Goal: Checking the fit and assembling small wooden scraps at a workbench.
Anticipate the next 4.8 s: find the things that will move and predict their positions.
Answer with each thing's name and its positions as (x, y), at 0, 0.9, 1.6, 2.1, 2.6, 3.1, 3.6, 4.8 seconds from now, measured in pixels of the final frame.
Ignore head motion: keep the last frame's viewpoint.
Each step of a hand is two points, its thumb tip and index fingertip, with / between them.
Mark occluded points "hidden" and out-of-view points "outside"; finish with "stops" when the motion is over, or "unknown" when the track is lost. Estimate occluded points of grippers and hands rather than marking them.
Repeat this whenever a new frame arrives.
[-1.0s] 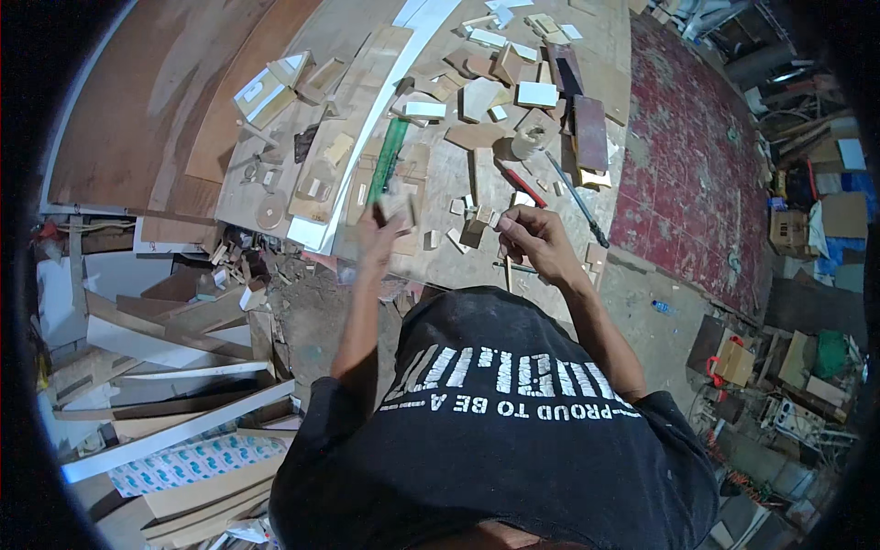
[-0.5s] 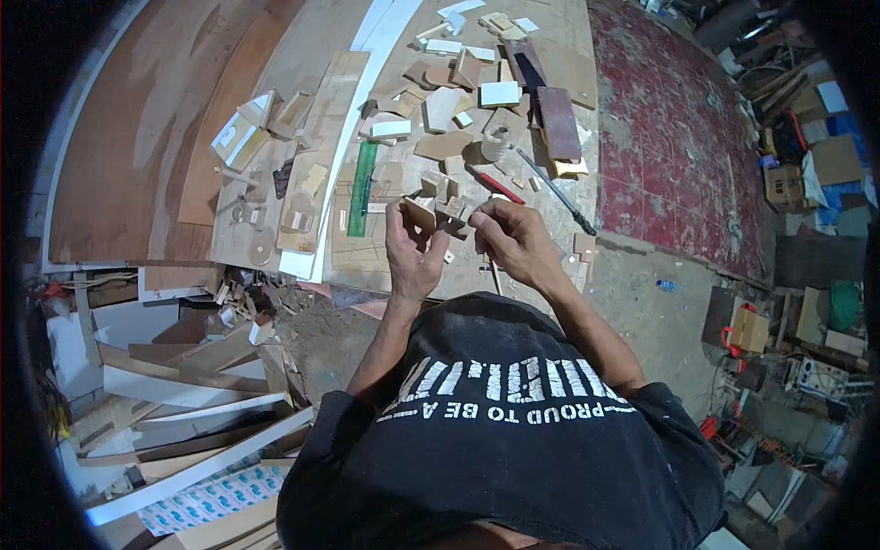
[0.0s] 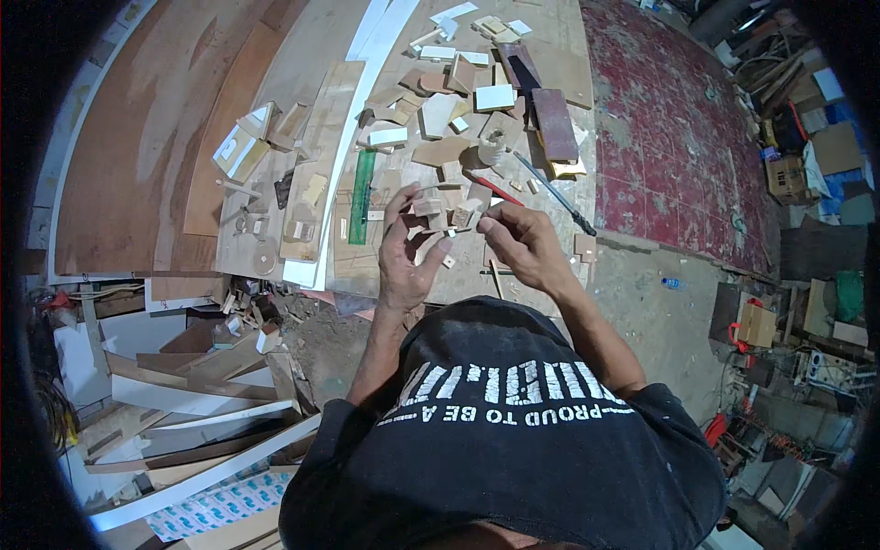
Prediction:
wooden bracket assembly with flat side plates: (429, 221) (445, 225) (445, 222) (444, 222) (445, 227) (450, 230) (452, 233) (439, 243)
small wooden block assembly: (466, 216) (466, 226) (466, 215) (466, 209) (466, 217) (468, 220) (471, 219) (460, 233)
left hand: (444, 238)/(425, 206) (447, 251)/(437, 202) (449, 241)/(433, 192) (447, 233)/(427, 189) (449, 240)/(425, 188) (456, 247)/(432, 194) (454, 242)/(432, 194) (448, 261)/(420, 206)
right hand: (482, 226)/(483, 236) (482, 226)/(484, 244) (480, 232)/(479, 209) (478, 226)/(475, 196) (480, 225)/(478, 216) (479, 231)/(478, 220) (479, 232)/(483, 219) (478, 241)/(475, 230)

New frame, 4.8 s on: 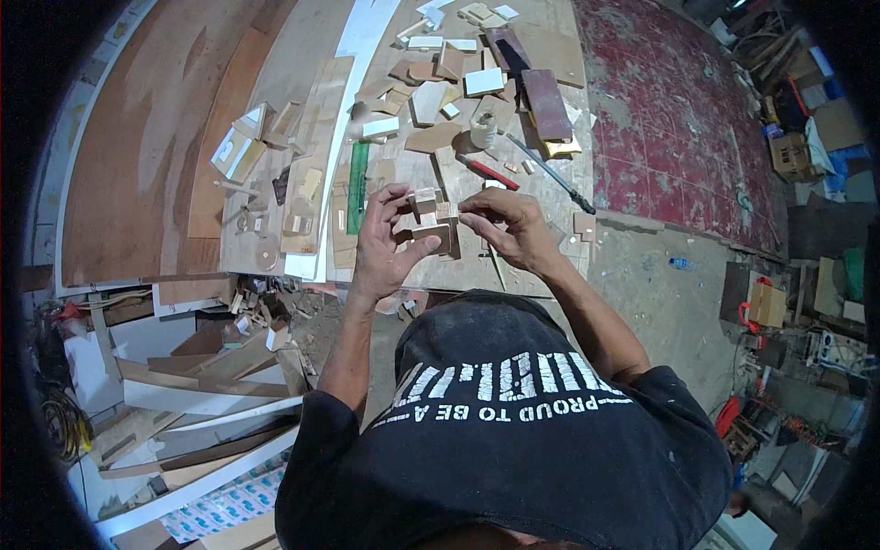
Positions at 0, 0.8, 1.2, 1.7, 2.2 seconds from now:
wooden bracket assembly with flat side plates: (428, 224) (414, 232) (423, 255) (363, 227) (366, 236)
small wooden block assembly: (448, 213) (435, 237) (442, 259) (471, 221) (468, 225)
left hand: (437, 241)/(408, 189) (427, 255)/(411, 203) (440, 287)/(431, 234) (382, 239)/(364, 215) (371, 241)/(356, 221)
right hand: (467, 220)/(464, 209) (449, 238)/(454, 237) (469, 267)/(464, 264) (492, 227)/(501, 241) (486, 227)/(496, 236)

